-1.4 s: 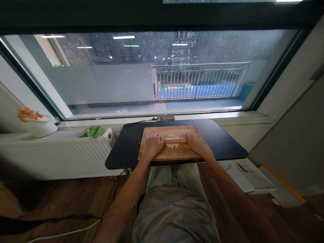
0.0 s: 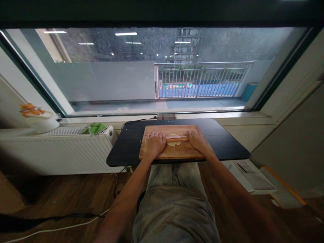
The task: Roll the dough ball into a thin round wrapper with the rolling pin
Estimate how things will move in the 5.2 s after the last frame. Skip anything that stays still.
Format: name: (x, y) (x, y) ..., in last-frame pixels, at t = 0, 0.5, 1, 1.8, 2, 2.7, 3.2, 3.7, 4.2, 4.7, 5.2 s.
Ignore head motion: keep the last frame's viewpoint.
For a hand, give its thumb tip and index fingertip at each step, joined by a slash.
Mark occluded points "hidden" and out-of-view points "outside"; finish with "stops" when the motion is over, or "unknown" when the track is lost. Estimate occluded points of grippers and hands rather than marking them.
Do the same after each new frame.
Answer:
right hand: (189, 134)/(186, 136) (188, 133)/(186, 135) (191, 140)/(187, 138) (180, 133)/(178, 132) (180, 132)/(177, 130) (182, 135)/(181, 133) (182, 135)/(182, 137) (181, 133)/(180, 133) (182, 136)/(183, 138) (182, 134)/(182, 134) (181, 133)/(180, 134)

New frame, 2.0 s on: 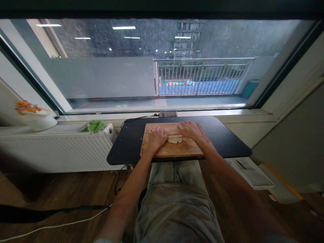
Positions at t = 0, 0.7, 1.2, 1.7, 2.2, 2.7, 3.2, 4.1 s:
left hand: (165, 130)/(163, 134) (166, 131)/(163, 135) (166, 131)/(164, 135) (167, 131)/(164, 134) (167, 131)/(164, 135) (167, 131)/(165, 135) (168, 131)/(165, 135) (174, 143)/(170, 135)
right hand: (181, 129)/(179, 128) (183, 133)/(183, 131) (183, 133)/(183, 135) (183, 131)/(181, 130) (184, 134)/(184, 136) (183, 132)/(183, 132) (183, 131)/(182, 132) (182, 134)/(182, 135)

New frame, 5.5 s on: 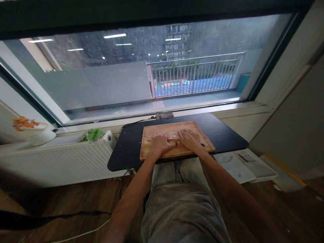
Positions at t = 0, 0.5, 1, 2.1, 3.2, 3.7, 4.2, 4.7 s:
wooden rolling pin with red and white label: (173, 139) (173, 138) (173, 139) (174, 147) (173, 144) (174, 142) stops
left hand: (176, 142)/(168, 139) (168, 133)/(167, 136) (163, 135)/(162, 137) (165, 144)/(163, 142) (166, 140)/(165, 137) (166, 138)/(165, 137) (165, 136)/(163, 138) (165, 134)/(163, 137)
right hand: (180, 135)/(180, 136) (181, 135)/(179, 134) (181, 135)/(180, 136) (183, 141)/(183, 139) (182, 137)/(181, 134) (182, 135)/(182, 136) stops

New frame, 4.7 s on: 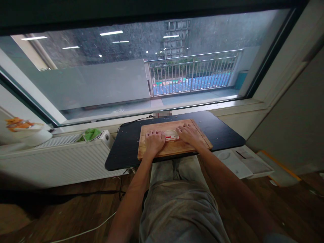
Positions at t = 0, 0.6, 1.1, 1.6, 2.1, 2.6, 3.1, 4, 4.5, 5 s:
right hand: (180, 131)/(178, 130) (180, 130)/(179, 129) (177, 124)/(179, 125) (179, 126)/(178, 125) (180, 130)/(178, 130) (180, 131)/(180, 132) (179, 130)/(179, 131) (180, 128)/(179, 127) (180, 129)/(181, 130) (179, 132)/(181, 134)

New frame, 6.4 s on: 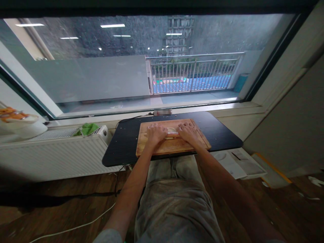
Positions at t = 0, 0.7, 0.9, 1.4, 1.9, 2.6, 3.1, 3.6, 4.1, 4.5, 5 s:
wooden rolling pin with red and white label: (172, 134) (171, 136) (172, 136) (172, 132) (170, 132) (174, 132) (177, 120) (175, 123) (174, 124) stops
left hand: (164, 127)/(161, 129) (164, 128)/(162, 129) (164, 127)/(162, 129) (165, 127)/(163, 129) (174, 134)/(168, 129) (169, 141)/(166, 126) (166, 137)/(161, 121) (171, 139)/(172, 128) (177, 139)/(176, 132) (177, 137)/(176, 134) (175, 136)/(176, 135)
right hand: (180, 129)/(179, 129) (179, 131)/(180, 133) (178, 129)/(180, 130) (178, 122)/(179, 123) (178, 120)/(177, 122) (182, 124)/(183, 128) (194, 120)/(192, 123) (192, 120)/(190, 123) stops

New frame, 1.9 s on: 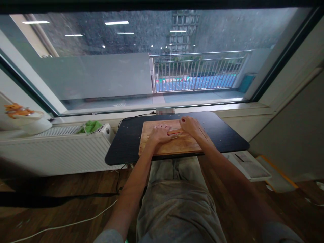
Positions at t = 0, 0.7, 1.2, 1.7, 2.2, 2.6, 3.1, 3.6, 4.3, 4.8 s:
wooden rolling pin with red and white label: (174, 132) (177, 133) (181, 120) (178, 123) (177, 124) stops
left hand: (178, 135)/(171, 129) (173, 142)/(169, 126) (169, 137)/(164, 120) (175, 139)/(175, 129) (180, 139)/(180, 133) (180, 138)/(179, 134) (178, 136)/(179, 135) unknown
right hand: (182, 120)/(181, 122) (186, 124)/(186, 128) (199, 121)/(196, 124) (196, 121)/(194, 123) stops

